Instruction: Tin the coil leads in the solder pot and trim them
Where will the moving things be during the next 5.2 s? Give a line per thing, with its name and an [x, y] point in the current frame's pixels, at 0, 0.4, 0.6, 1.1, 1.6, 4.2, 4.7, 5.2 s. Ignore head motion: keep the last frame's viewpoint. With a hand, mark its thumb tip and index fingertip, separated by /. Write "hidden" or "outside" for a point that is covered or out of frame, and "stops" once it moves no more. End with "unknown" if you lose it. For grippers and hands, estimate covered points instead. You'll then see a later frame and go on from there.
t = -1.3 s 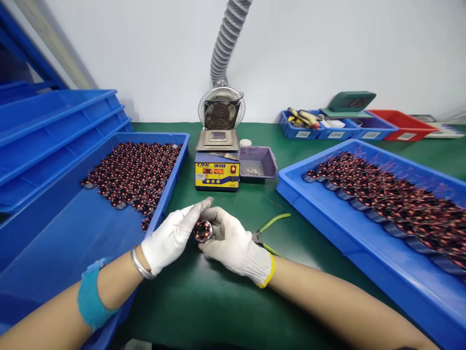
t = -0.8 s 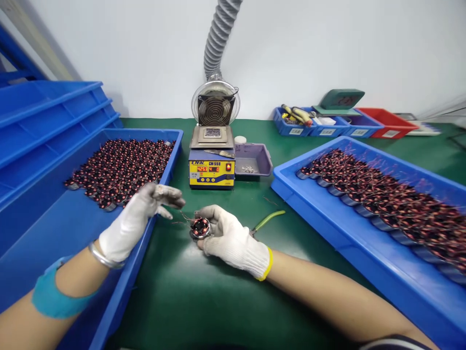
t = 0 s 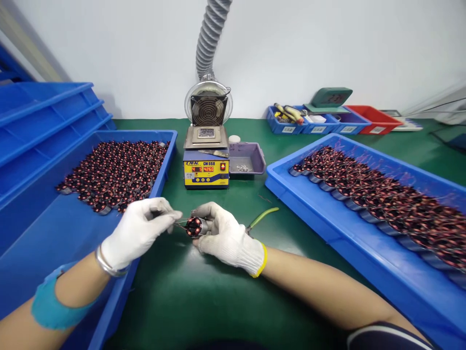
copper-wound stator coil with wire leads: [194, 227] [198, 222] [199, 221] [199, 223] [200, 226] [207, 114] [210, 107] [219, 107]
left hand: [179, 209]/[170, 222] [177, 208]/[180, 210] [179, 213]/[179, 215] [173, 209]/[178, 209] [180, 217]/[179, 222] [197, 240]/[195, 241] stops
right hand: [196, 243]/[194, 215] [195, 240]/[199, 209] [197, 239]/[200, 208] [199, 243]/[199, 211] [200, 248]/[196, 214] [200, 118]/[210, 111] [204, 104]/[209, 111] [212, 105]/[220, 107]

